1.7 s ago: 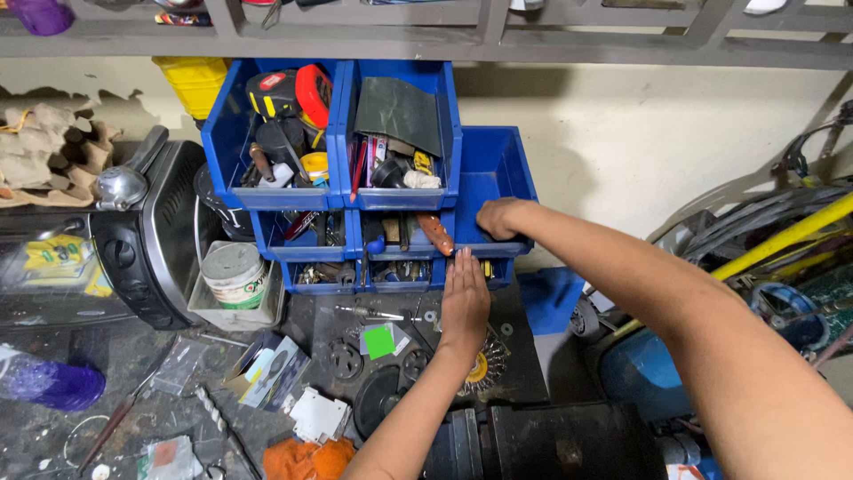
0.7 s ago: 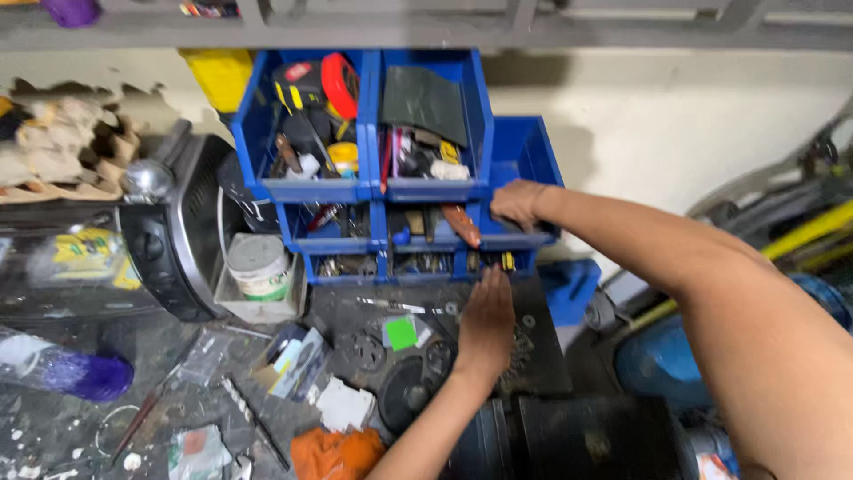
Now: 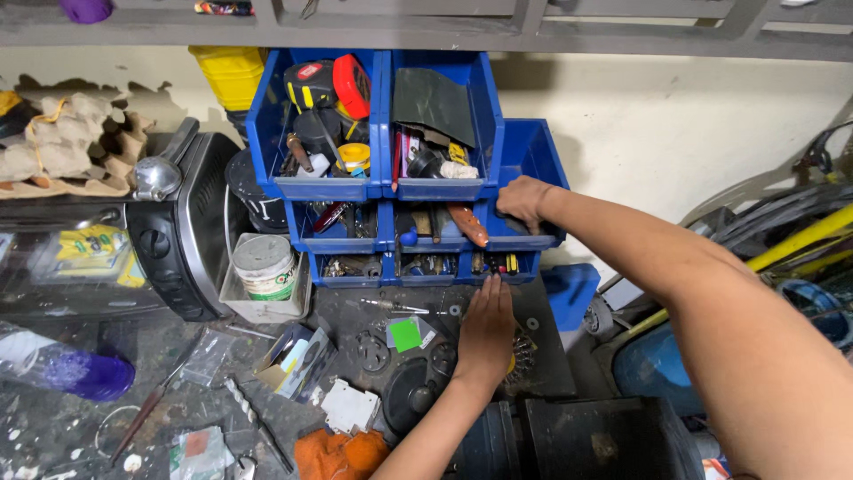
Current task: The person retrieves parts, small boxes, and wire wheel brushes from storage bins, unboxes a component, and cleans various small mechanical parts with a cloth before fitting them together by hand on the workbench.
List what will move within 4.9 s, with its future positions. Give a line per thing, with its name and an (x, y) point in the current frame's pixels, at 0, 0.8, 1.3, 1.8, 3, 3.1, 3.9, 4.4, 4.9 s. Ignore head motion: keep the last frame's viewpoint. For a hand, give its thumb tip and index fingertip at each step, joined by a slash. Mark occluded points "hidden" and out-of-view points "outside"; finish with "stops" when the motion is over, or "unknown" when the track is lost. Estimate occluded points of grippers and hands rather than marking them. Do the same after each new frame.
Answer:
gray cleaning cloth: (517, 221) (507, 165) (491, 169) (498, 193) (703, 330) (783, 451) outside outside outside
left hand: (503, 316)/(500, 282) (498, 332)/(499, 296) (498, 350)/(505, 301) (493, 356)/(494, 304) (516, 403)/(529, 368) (528, 435)/(546, 400) outside outside outside
right hand: (540, 230)/(516, 216) (513, 163)/(504, 160) (499, 176)/(486, 152) (504, 202)/(495, 181) (694, 335)/(723, 308) (775, 458)/(818, 433) outside outside outside

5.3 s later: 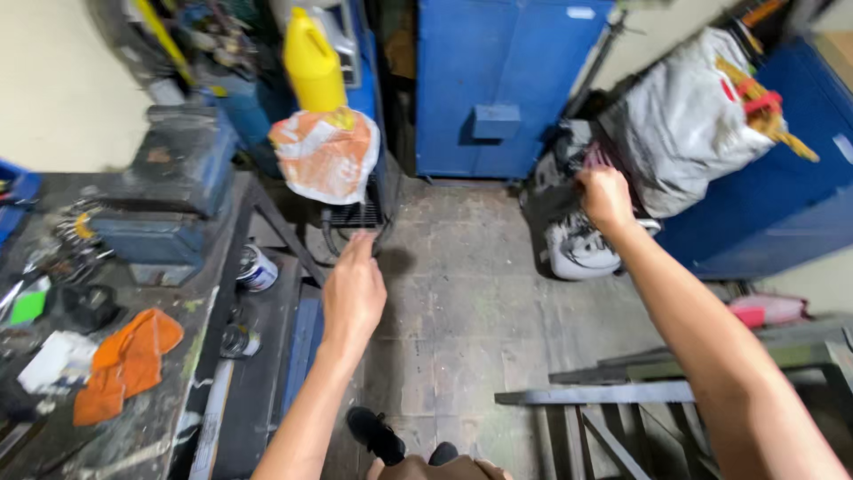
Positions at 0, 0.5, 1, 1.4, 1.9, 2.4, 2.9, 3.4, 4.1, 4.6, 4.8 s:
gray cleaning cloth: (553, 204) (473, 193) (299, 148) (138, 134) (32, 112) outside outside (23, 185) outside (11, 177) outside
left hand: (369, 261)/(369, 232) (377, 251)/(363, 233) (249, 172)/(235, 151) (111, 120)/(112, 130) (4, 128)/outside (46, 227)/(39, 233) (47, 212)/(39, 215) (51, 210)/(42, 212) (46, 277)/(38, 278) (63, 271)/(58, 273) (59, 275)/(55, 274)
right hand: (583, 188)/(577, 184) (506, 159)/(506, 153) (308, 93)/(308, 79) (152, 54)/(139, 44) (56, 103)/(2, 78) outside outside (27, 183)/outside outside (16, 182)/(4, 201) outside

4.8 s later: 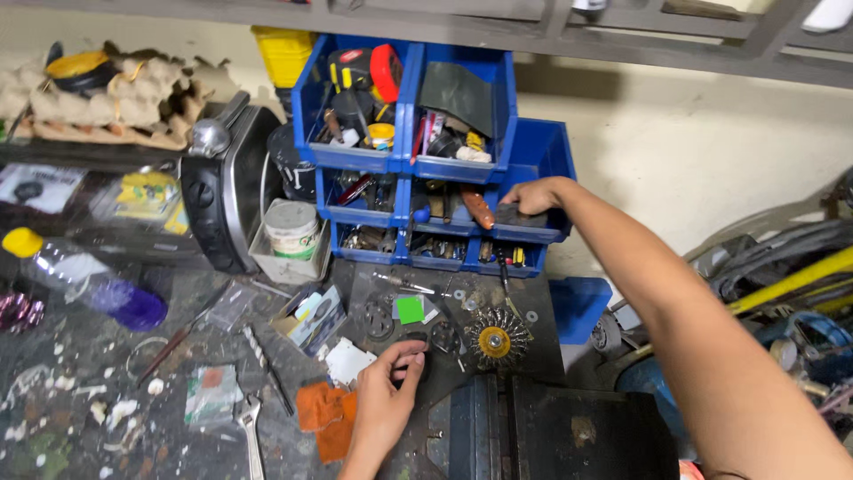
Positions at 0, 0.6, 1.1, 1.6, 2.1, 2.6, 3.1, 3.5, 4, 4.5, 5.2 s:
gray cleaning cloth: (520, 215) (547, 209) (535, 218) (523, 218) (554, 216) (657, 237) (672, 283) (685, 320) (700, 366) (559, 136) (559, 157)
left hand: (419, 356)/(422, 345) (417, 354)/(417, 345) (421, 349)/(422, 340) (414, 358)/(417, 349) (407, 365)/(410, 357) (444, 368)/(450, 358) (491, 440)/(499, 435) outside (491, 398)/(497, 389) (533, 267)/(530, 233) (528, 268)/(525, 237)
right hand: (522, 221)/(500, 219) (553, 203)/(525, 207) (536, 223)/(523, 221) (534, 218)/(519, 217) (559, 212)/(539, 214) (660, 243)/(662, 211) outside outside (706, 397)/(715, 377) (539, 165)/(543, 166) (532, 180)/(534, 173)

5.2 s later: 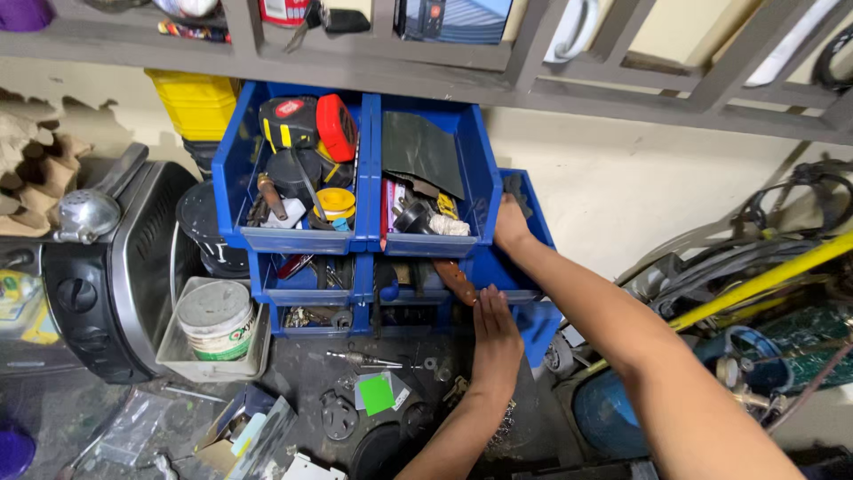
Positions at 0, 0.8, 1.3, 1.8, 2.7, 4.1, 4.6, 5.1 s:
gray cleaning cloth: (514, 192) (490, 259) (497, 210) (493, 229) (482, 272) (520, 285) (530, 351) outside
left hand: (501, 327)/(495, 293) (497, 345)/(493, 308) (472, 419)/(468, 368) (463, 409)/(462, 377) (492, 421)/(498, 381) (440, 471)/(452, 431) outside/(409, 469) outside
right hand: (488, 216)/(490, 208) (501, 261)/(497, 261) (469, 215)/(474, 216) (472, 212)/(472, 212) (493, 273)/(481, 270) (538, 294)/(533, 278) (553, 358)/(532, 340) outside

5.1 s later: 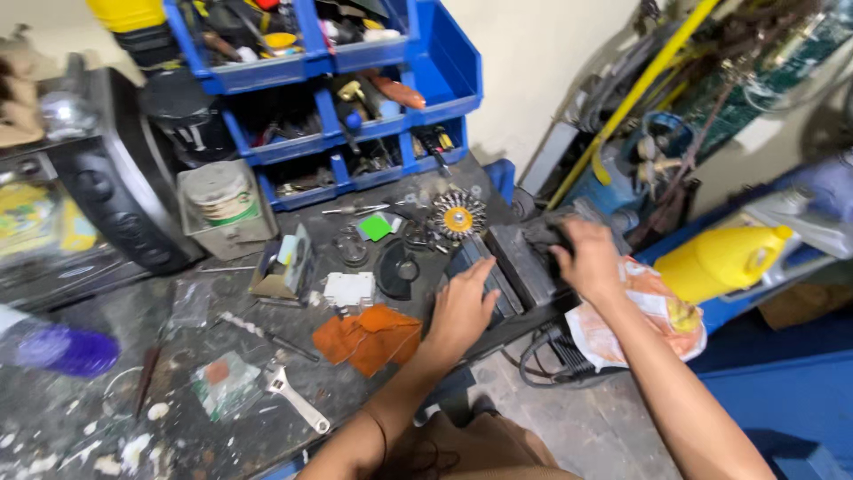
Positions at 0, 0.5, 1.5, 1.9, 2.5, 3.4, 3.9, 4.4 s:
gray cleaning cloth: (549, 239) (569, 232) stops
left hand: (494, 288)/(491, 256) (526, 330)/(510, 281) (718, 359)/(705, 324) (697, 373)/(670, 347) (587, 367)/(587, 333) (276, 336)/(245, 308) (292, 314)/(258, 262) (317, 331)/(301, 326)
right hand: (556, 250)/(559, 223) (580, 310)/(581, 304) (749, 363)/(733, 311) (719, 379)/(725, 324) (556, 417)/(556, 391) (405, 349)/(408, 341) (400, 314)/(400, 301) (403, 289)/(404, 276)

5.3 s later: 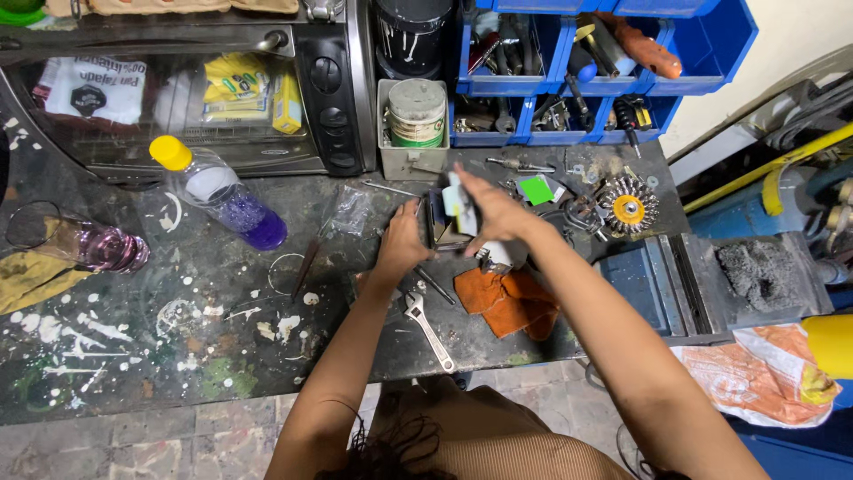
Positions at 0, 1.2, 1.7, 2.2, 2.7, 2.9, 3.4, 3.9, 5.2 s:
small cardboard box: (449, 217) (434, 213) (447, 222) (448, 232) (451, 232) (442, 234) (442, 233) (450, 222) (458, 229)
small metal component: hidden hidden (450, 232) (450, 232) (450, 232) (448, 234) (439, 235) (443, 228) (498, 235)
left hand: (437, 258)/(416, 202) (424, 229)/(412, 188) (459, 263)/(406, 211) (445, 247)/(411, 217) (433, 229)/(423, 227) (407, 225)/(408, 219) (413, 235)/(413, 229) (420, 237)/(418, 222) (450, 252)/(446, 219)
right hand: (466, 254)/(458, 163) (422, 227)/(431, 190) (471, 200)/(475, 183) (483, 203)/(500, 204) (459, 249)/(467, 243) (458, 240)/(457, 222) (449, 231)/(458, 226) (450, 230)/(444, 219) (482, 239)/(490, 218)

